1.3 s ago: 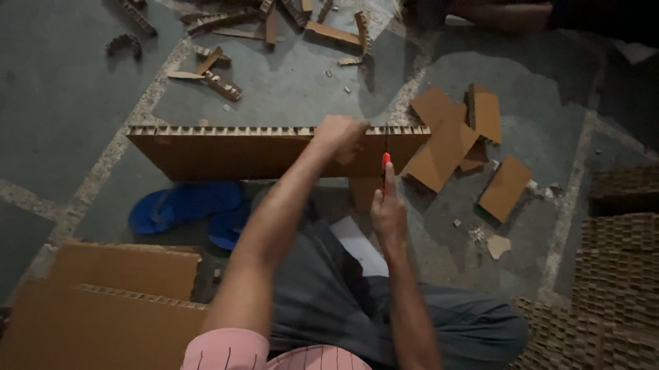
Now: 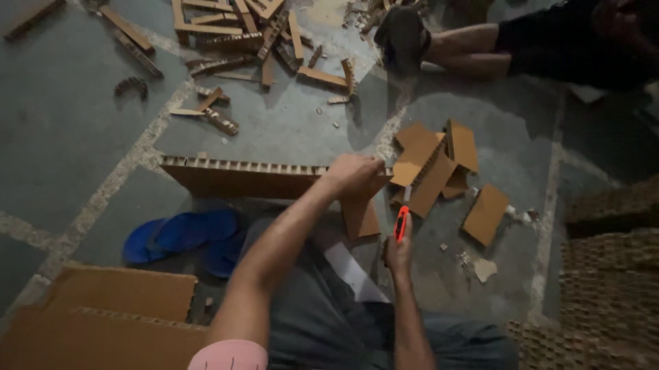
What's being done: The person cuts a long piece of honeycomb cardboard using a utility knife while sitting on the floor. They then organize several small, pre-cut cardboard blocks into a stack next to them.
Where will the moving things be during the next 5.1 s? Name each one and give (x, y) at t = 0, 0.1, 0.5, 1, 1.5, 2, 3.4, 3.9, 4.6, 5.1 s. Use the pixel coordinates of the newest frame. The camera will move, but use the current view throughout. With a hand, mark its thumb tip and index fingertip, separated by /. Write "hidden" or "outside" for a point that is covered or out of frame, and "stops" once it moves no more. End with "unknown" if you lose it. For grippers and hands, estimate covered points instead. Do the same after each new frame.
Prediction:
long honeycomb cardboard panel: (276, 182) (274, 181) (302, 184) (305, 185) (301, 185) (305, 184) (320, 183) (320, 186) (318, 190) (334, 188)
orange utility knife: (403, 219) (402, 225) (396, 220) (381, 206) (381, 198) (361, 243) (407, 216) (373, 201) (355, 240) (406, 219)
left hand: (373, 178)/(369, 168) (358, 175)/(357, 168) (338, 185)/(340, 174) (344, 183)/(350, 169) (347, 179)/(352, 168) (341, 181)/(352, 161) (339, 184)/(345, 168) (338, 183)/(344, 171) (341, 182)/(345, 170) (361, 182)/(369, 170)
right hand: (391, 237)/(407, 215) (393, 239)/(410, 218) (385, 235)/(404, 213) (374, 226)/(389, 200) (374, 220)/(389, 191) (361, 246)/(368, 232) (393, 230)/(414, 209) (366, 223)/(377, 196) (350, 256)/(357, 231) (398, 236)/(413, 213)

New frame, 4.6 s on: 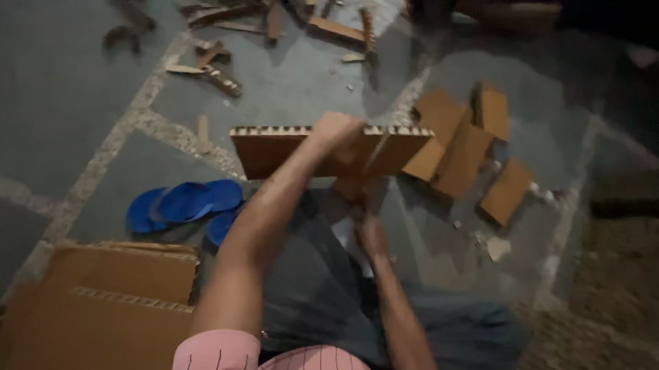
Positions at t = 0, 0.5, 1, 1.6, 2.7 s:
long honeycomb cardboard panel: (324, 153) (342, 151) (345, 146) (360, 154) (361, 145)
orange utility knife: (364, 206) (419, 185) (429, 178) (406, 184) (365, 196)
left hand: (350, 145)/(355, 132) (372, 145)/(382, 132) (343, 143)/(343, 131) (347, 149)/(357, 135) (345, 145)/(361, 127)
right hand: (358, 223)/(366, 197) (409, 203)/(427, 179) (421, 193)/(433, 170) (394, 198)/(416, 173) (356, 210)/(368, 190)

